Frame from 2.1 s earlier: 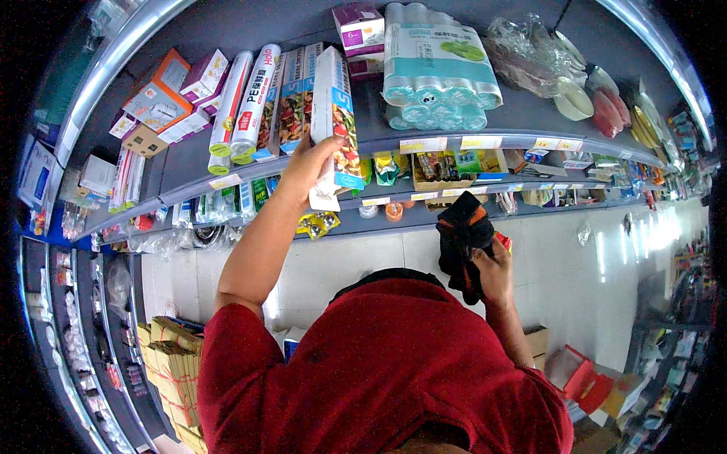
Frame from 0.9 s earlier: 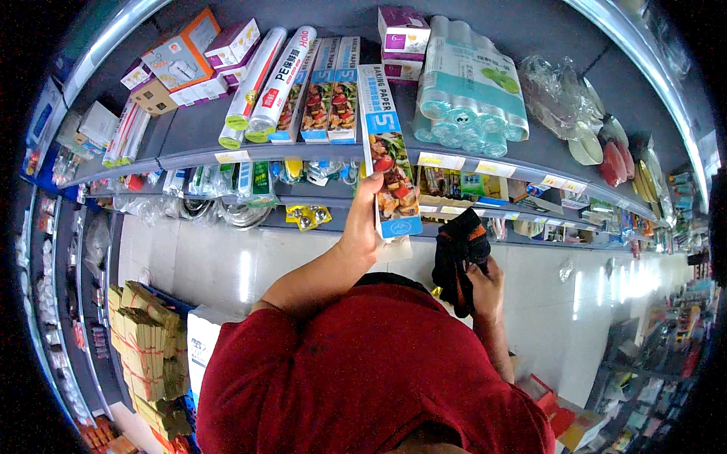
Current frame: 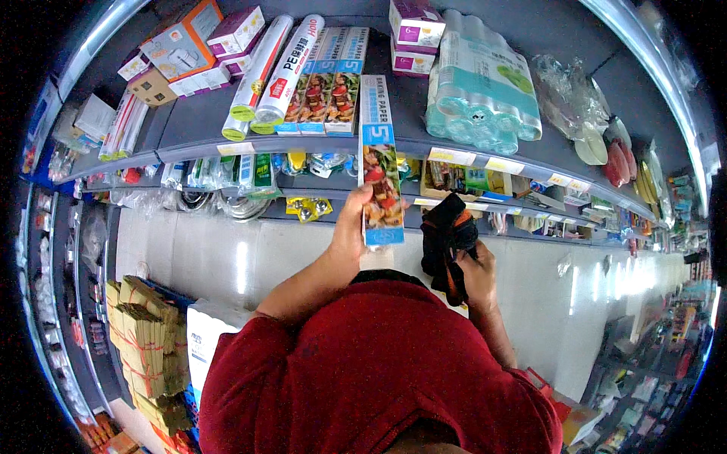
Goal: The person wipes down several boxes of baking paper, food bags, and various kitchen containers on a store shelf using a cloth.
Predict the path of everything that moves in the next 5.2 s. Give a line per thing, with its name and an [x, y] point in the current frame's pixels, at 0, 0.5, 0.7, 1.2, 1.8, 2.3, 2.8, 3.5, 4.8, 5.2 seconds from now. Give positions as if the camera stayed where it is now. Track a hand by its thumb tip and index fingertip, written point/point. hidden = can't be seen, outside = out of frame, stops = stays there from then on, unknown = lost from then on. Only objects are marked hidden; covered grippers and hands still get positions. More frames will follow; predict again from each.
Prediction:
blue baking paper box: [379, 161] [374, 105] [376, 106] [381, 102] [384, 81] stops
black and orange cloth: [448, 244] [456, 253] [455, 255] [454, 256] [449, 253] [447, 253] [441, 252] [444, 258] [448, 261] [448, 264]
left hand: [365, 183]/[393, 184] [337, 147]/[363, 151] [379, 183]/[351, 147] [377, 170]/[382, 152] [388, 134]/[394, 122] [342, 147]/[349, 112] [339, 142]/[355, 120] [334, 127]/[346, 96] [376, 136]/[386, 123] [383, 137]/[388, 115]
right hand: [456, 253]/[455, 239] [461, 260]/[463, 248] [462, 260]/[462, 249] [459, 265]/[461, 254] [456, 261]/[456, 251] [452, 260]/[454, 251] [447, 261]/[447, 252] [451, 265]/[450, 257] stops

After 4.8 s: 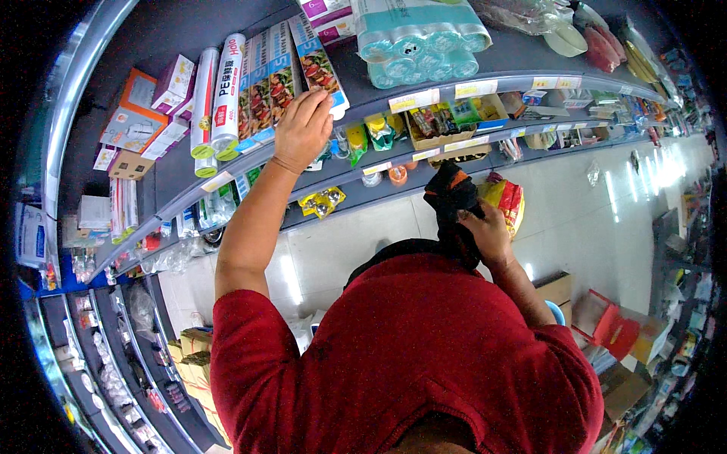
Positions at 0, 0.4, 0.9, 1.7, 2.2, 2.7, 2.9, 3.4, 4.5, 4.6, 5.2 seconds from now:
black and orange cloth: [453, 209] [455, 212] [469, 196] [417, 162] [384, 163] [373, 154] [368, 153] [367, 153] [385, 179] [386, 180] [401, 194]
left hand: [329, 114]/[331, 99] [336, 112]/[329, 91] [330, 125]/[317, 121] [337, 131]/[329, 119] [340, 121]/[335, 112] [345, 121]/[341, 115] [341, 117]/[337, 114] [334, 109]/[324, 112] [334, 112]/[329, 107] [334, 113]/[328, 108] [333, 110]/[335, 83]
right hand: [460, 213]/[460, 208] [459, 216]/[460, 208] [472, 201]/[478, 188] [436, 160]/[409, 119] [401, 157]/[376, 117] [389, 150]/[368, 109] [385, 150]/[365, 111] [381, 148]/[365, 110] [395, 172]/[383, 152] [396, 173]/[384, 153] [409, 188]/[397, 165]

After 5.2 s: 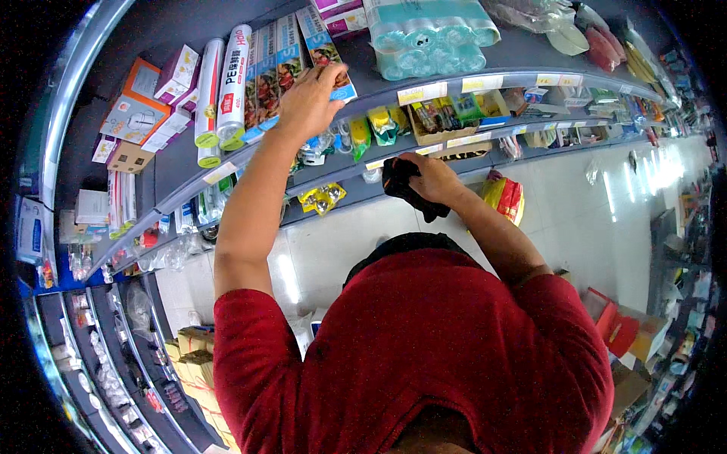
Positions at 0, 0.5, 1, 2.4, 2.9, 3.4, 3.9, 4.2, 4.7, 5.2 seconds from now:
black and orange cloth: [407, 186] [410, 194] [423, 195] [354, 155] [403, 158] [448, 167] [496, 191] [510, 193] [511, 174] [538, 138]
teal and white pack of food bag rolls: [429, 19] [429, 19] [429, 19] [429, 19] [429, 19] [429, 19] outside outside outside [487, 72]
left hand: [342, 100]/[345, 73] [340, 98]/[351, 78] [328, 96]/[340, 77] [329, 105]/[338, 81] [344, 112]/[343, 70] [367, 74]/[347, 40] [391, 12]/[380, 13] [375, 9]/[373, 10] [370, 33]/[369, 21] [414, 153]/[394, 103]
right hand: [415, 180]/[403, 157] [417, 186]/[405, 166] [430, 191]/[421, 170] [363, 149]/[360, 103] [414, 151]/[416, 117] [468, 153]/[458, 143] [513, 182]/[506, 168] [529, 182]/[519, 170] [530, 165]/[517, 154] [546, 146]/[550, 114]

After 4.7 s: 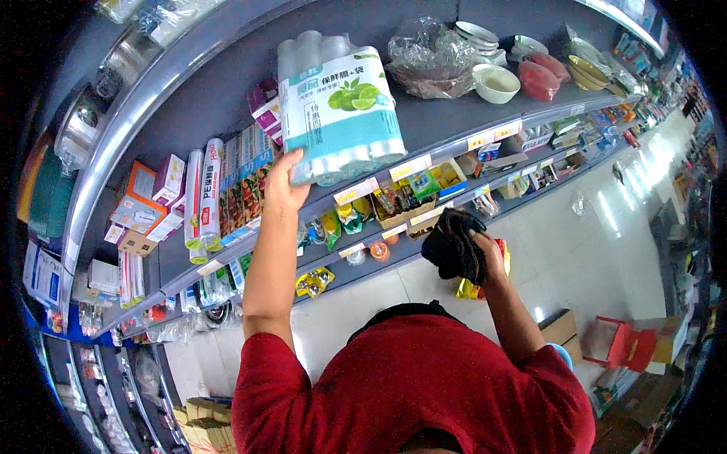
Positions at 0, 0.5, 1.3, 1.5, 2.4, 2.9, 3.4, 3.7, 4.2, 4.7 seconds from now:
black and orange cloth: [456, 245] [454, 213] [503, 224] [460, 262] [465, 147] [511, 191] [554, 199] [530, 230] [490, 199] [447, 201]
teal and white pack of food bag rolls: [338, 108] [367, 180] [407, 200] [444, 177] [438, 234] [415, 214] [436, 201] [411, 197] [403, 217] [476, 211]
left hand: [298, 151]/[301, 136] [335, 254]/[325, 209] [393, 280]/[387, 235] [433, 284]/[422, 228] [428, 299]/[421, 242] [378, 286]/[391, 239] [397, 279]/[407, 234] [379, 264]/[385, 225] [376, 276]/[377, 233] [408, 233]/[423, 208]
right hand: [472, 232]/[460, 224] [455, 221]/[471, 183] [492, 240]/[527, 218] [453, 288]/[455, 278] [462, 206]/[450, 183] [497, 215]/[507, 189] [572, 214]/[553, 184] [564, 228]/[534, 196] [470, 235]/[472, 204] [460, 220]/[483, 191]

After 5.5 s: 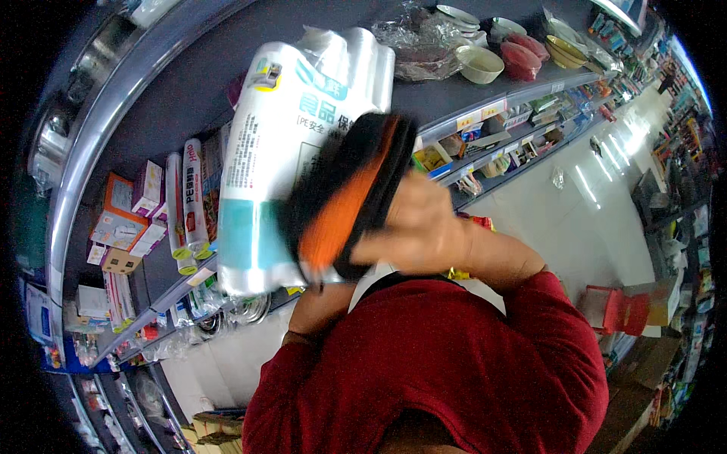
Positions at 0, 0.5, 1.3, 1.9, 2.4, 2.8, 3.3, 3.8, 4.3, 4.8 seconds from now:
black and orange cloth: [350, 195] [396, 107] [494, 165] [465, 178] [460, 148] [473, 187] [502, 207] [509, 210] [486, 215] [506, 224]
teal and white pack of food bag rolls: [290, 153] [345, 219] [380, 146] [415, 188] [408, 162] [423, 181] [393, 126] [285, 160] [262, 182] [301, 138]
left hand: [347, 188]/[389, 211] [388, 195]/[426, 219] [354, 178]/[374, 164] [384, 183]/[415, 179] [413, 169]/[462, 193] [415, 191]/[470, 210] [347, 153]/[357, 145] [247, 205]/[234, 204] [216, 224]/[227, 213] [254, 171]/[266, 169]
right hand: [374, 237]/[349, 234] [415, 175]/[394, 154] [519, 216]/[512, 210] [448, 186]/[452, 155] [458, 134]/[455, 121] [470, 182]/[466, 155] [511, 206]/[509, 189] [517, 208]/[516, 195] [490, 210]/[490, 198] [513, 221]/[516, 208]

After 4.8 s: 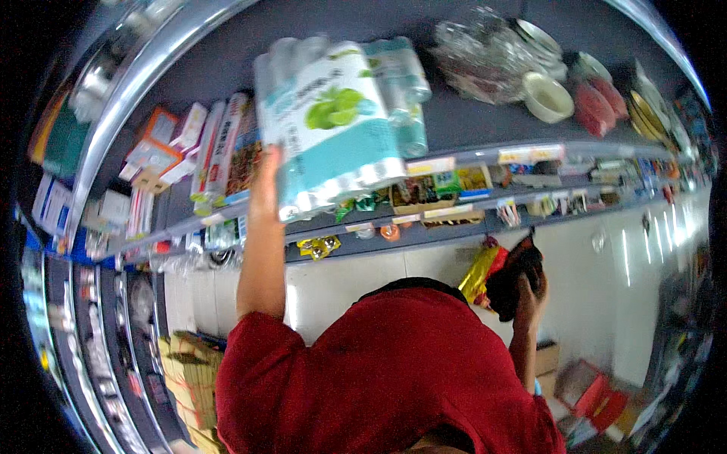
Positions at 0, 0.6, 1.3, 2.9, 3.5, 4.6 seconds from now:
black and orange cloth: [515, 276] [498, 261] [488, 269] [489, 190] [499, 209] [446, 151]
teal and white pack of food bag rolls: [327, 125] [248, 130] [245, 137] stops
teal and white pack of food bag rolls: [402, 93] [402, 93] [402, 93] [362, 112] [353, 141] [401, 186]
left hand: [271, 148]/[289, 144] [203, 146]/[204, 151] [218, 135]/[201, 133] [324, 142]/[359, 144] [362, 216]/[367, 195] [370, 274]/[376, 235]
right hand: [522, 276]/[532, 263] [506, 260]/[512, 247] [495, 269]/[504, 253] [492, 199]/[517, 173] [496, 229]/[526, 204] [480, 209]/[462, 180]

